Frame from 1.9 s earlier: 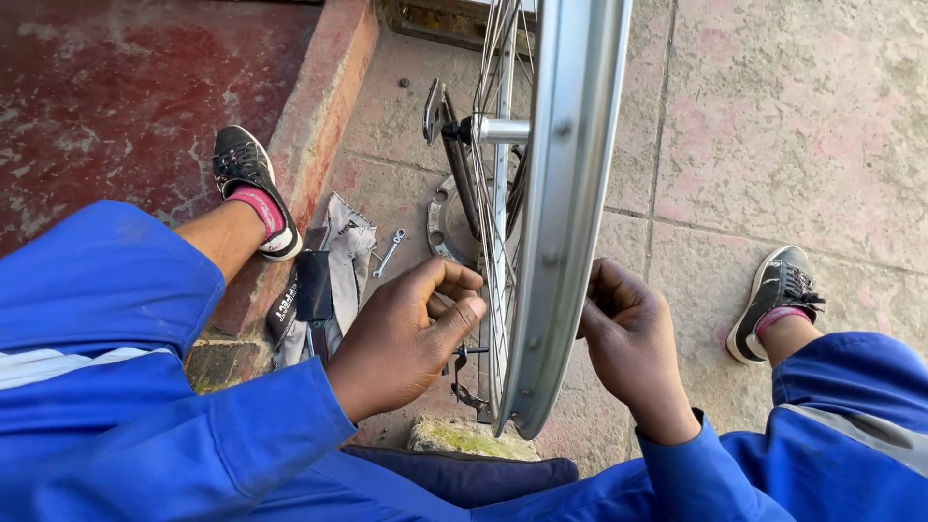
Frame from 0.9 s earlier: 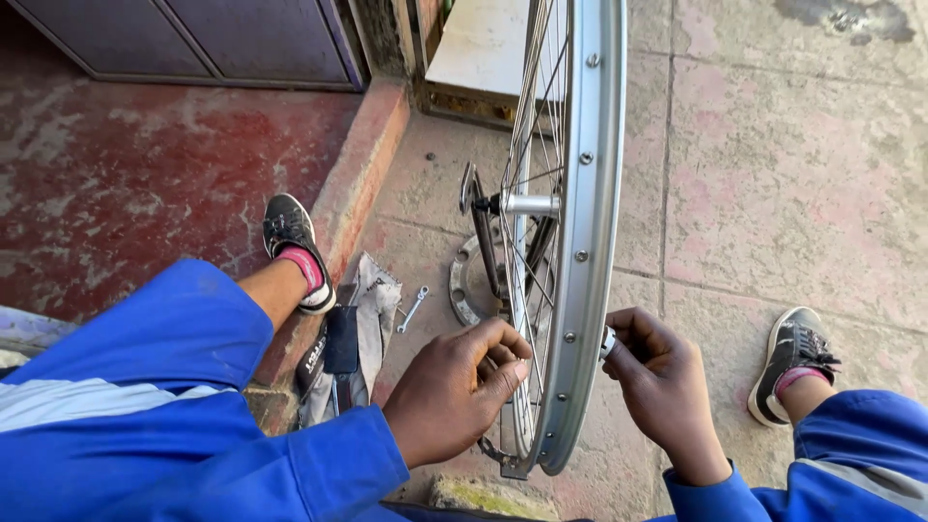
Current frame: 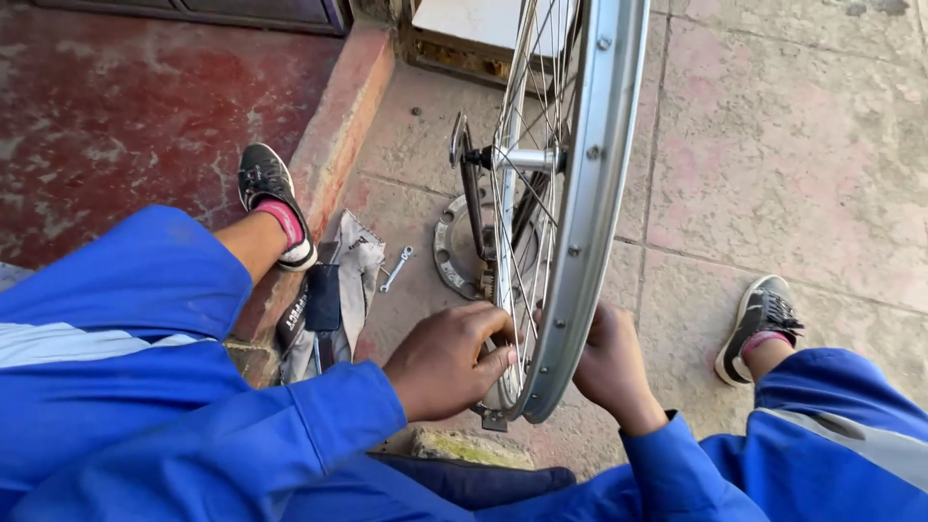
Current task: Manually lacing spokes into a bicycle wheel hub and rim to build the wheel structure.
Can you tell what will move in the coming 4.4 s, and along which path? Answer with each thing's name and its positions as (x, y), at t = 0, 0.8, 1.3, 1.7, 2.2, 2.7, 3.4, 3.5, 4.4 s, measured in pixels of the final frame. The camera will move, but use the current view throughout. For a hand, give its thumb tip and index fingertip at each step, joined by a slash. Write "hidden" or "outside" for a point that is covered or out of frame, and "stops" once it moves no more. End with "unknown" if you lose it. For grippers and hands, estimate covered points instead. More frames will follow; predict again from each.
silver spoked bicycle wheel: (558, 181) (555, 194) (544, 196) (539, 196) (521, 193) (519, 195) (508, 198) (537, 203) (534, 216)
round metal spoke key: hidden hidden hidden (562, 325) (565, 323) (569, 325) (564, 326) (570, 328) (576, 301)
left hand: (504, 351)/(510, 347) (495, 311)/(484, 288) (506, 338)/(506, 360) (489, 305)/(495, 336) (481, 304)/(491, 314) (476, 314)/(485, 316) (442, 260)/(450, 266) (446, 233)/(452, 238) (471, 232)/(494, 256)
right hand: (548, 323)/(545, 329) (546, 326)/(547, 334) (535, 318)/(535, 309) (554, 321)/(555, 312) (559, 317)/(561, 308) (562, 319)/(565, 310) (559, 321)/(561, 311) (556, 322)/(561, 310) (578, 298)/(581, 281)

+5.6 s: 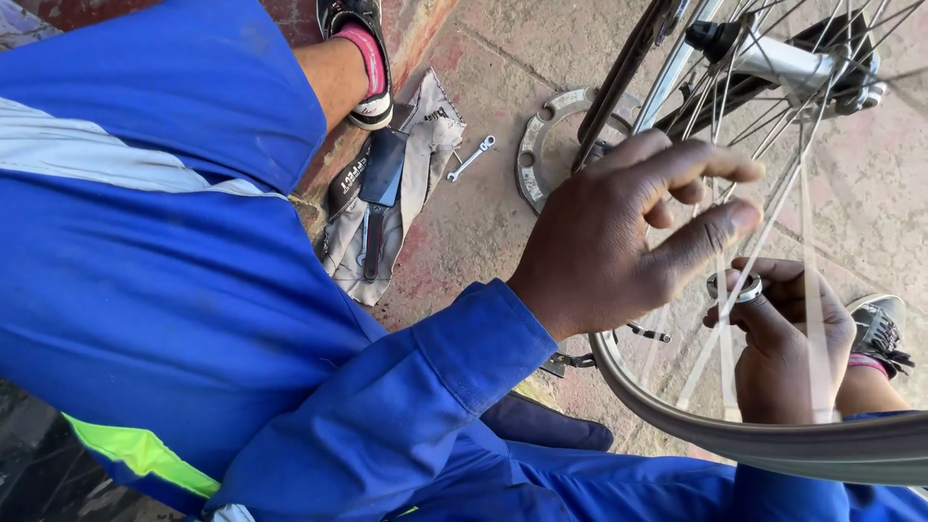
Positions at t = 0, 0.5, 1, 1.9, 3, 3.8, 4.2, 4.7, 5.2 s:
silver spoked bicycle wheel: (776, 152) (779, 157) (784, 160) (780, 157) (784, 157) (788, 154) (794, 154) (796, 158) (784, 154)
round metal spoke key: (734, 286) (731, 290) (742, 297) (723, 298) (633, 325) (627, 323) (625, 322) hidden hidden
left hand: (744, 224)/(751, 183) (733, 205)/(733, 198) (669, 201)/(655, 244) (663, 247)/(665, 244) (667, 242)/(674, 257) (666, 238)/(680, 251) (665, 239)/(684, 255) (668, 246)/(683, 258) (665, 240)/(674, 258)
right hand: (742, 291)/(749, 269) (744, 285)/(749, 270) (750, 295)/(759, 274) (737, 292)/(739, 276) (617, 322)/(632, 312) (631, 317)/(637, 310) (636, 332)/(635, 319) (605, 327)/(625, 340) (597, 330)/(619, 344)

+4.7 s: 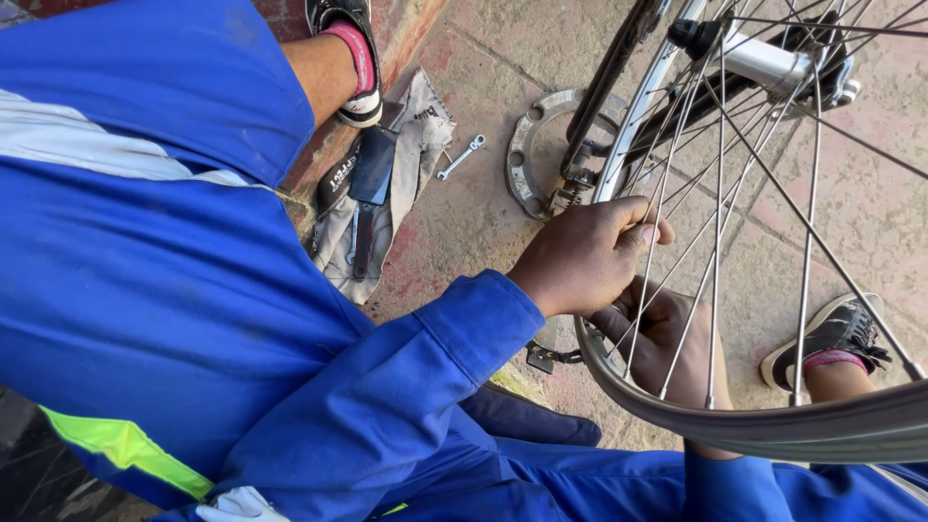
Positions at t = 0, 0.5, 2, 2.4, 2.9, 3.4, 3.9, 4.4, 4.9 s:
round metal spoke key: hidden hidden (650, 290) (618, 316) (609, 310) stops
left hand: (642, 237)/(657, 249) (640, 232)/(649, 249) (612, 225)/(612, 234) (619, 229)/(620, 246) (617, 230)/(621, 244) (618, 230)/(620, 243) (617, 230)/(622, 246) (614, 232)/(626, 244) (613, 233)/(624, 216)
right hand: (585, 317)/(604, 330) (578, 320)/(598, 333) (658, 302)/(653, 297) (609, 315)/(613, 305) (605, 309)/(608, 295) (604, 314)/(611, 298) (600, 317)/(611, 298) (595, 323)/(607, 309) (606, 319)/(605, 304)

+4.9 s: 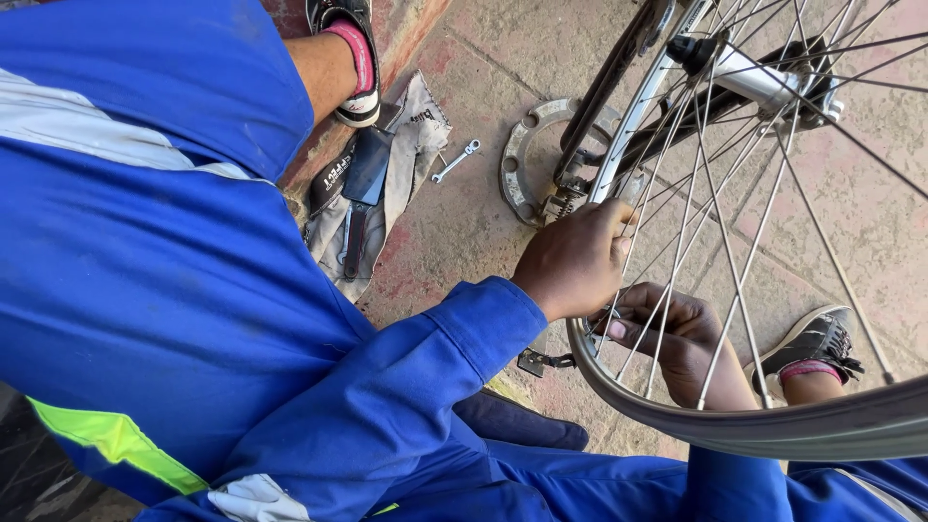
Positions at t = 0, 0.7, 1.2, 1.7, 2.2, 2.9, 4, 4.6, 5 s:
round metal spoke key: (605, 318) (657, 289) hidden hidden hidden hidden (684, 286) (671, 292) (665, 297)
left hand: (620, 241)/(630, 225) (623, 243)/(625, 233) (636, 248)/(640, 248) (636, 250)/(640, 252) (634, 253)/(639, 256) (637, 254)/(642, 256) (580, 251)/(583, 244) (551, 300)/(551, 293) (556, 299)/(547, 295)
right hand: (609, 326)/(608, 311) (665, 286)/(665, 268) (606, 303)/(616, 296) (606, 301)/(618, 294) (593, 305)/(616, 301) (593, 301)/(613, 282) (705, 286)/(715, 277) (687, 287)/(701, 282) (684, 286)/(700, 286)

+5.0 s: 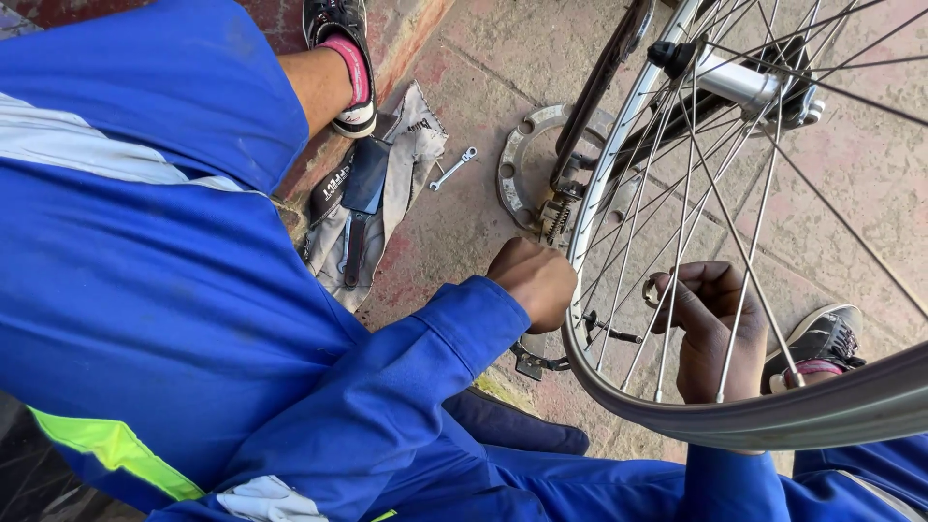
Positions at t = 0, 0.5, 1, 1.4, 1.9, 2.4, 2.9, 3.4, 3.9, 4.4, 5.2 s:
silver spoked bicycle wheel: (737, 167) (738, 170) (747, 181) (761, 190) (771, 190) (795, 188) (808, 183) (775, 187) (770, 186) (795, 182) (778, 182)
round metal spoke key: (652, 291) (651, 294) (646, 300) (648, 302) (646, 311) (645, 306) (643, 305) (643, 308) (636, 308) hidden hidden
left hand: (548, 298)/(539, 295) (545, 297)/(539, 295) (580, 223)/(580, 208) (606, 229)/(601, 207) (628, 229)/(608, 260) (656, 200)/(648, 234) (701, 227)/(705, 182) (656, 209)/(614, 196) (647, 220)/(614, 264) (690, 218)/(688, 248) (667, 215)/(653, 194)
right hand: (670, 280)/(685, 279) (669, 284)/(683, 283) (657, 289)/(665, 288) (651, 289)/(665, 290) (654, 290)/(668, 296) (653, 300)/(657, 298) (650, 297)/(653, 299) (644, 295)/(653, 301) (640, 297)/(649, 301) stops

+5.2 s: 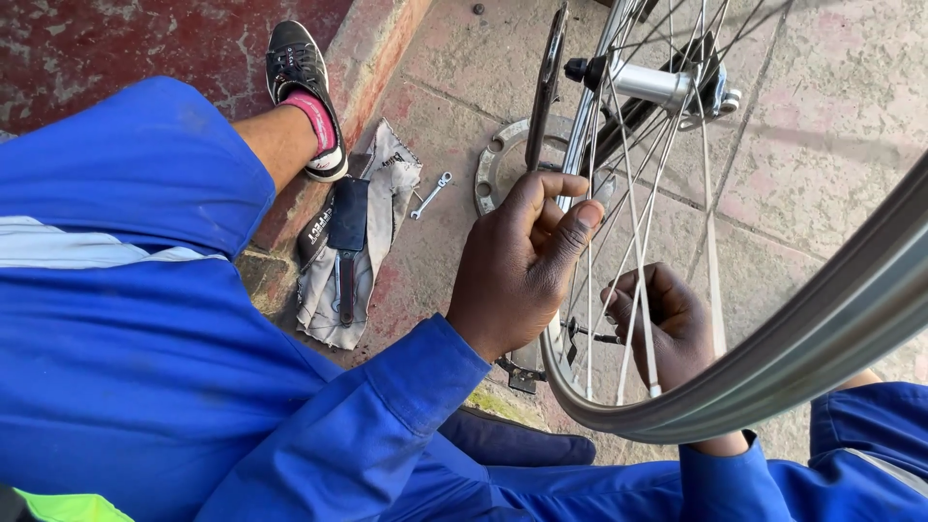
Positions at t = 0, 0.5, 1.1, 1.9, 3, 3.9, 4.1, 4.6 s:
left hand: (591, 217)/(584, 196) (595, 220)/(582, 201) (607, 236)/(596, 220) (585, 268)/(575, 270) (583, 265)/(585, 283) (585, 261)/(588, 285) (587, 259)/(592, 281) (583, 260)/(588, 273)
right hand: (610, 295)/(618, 296) (609, 296)/(615, 301) (606, 300)/(611, 300) (572, 319)/(572, 302) (576, 338)/(579, 315) (590, 354)/(572, 316) (571, 351)/(564, 316) (558, 336)/(577, 321)

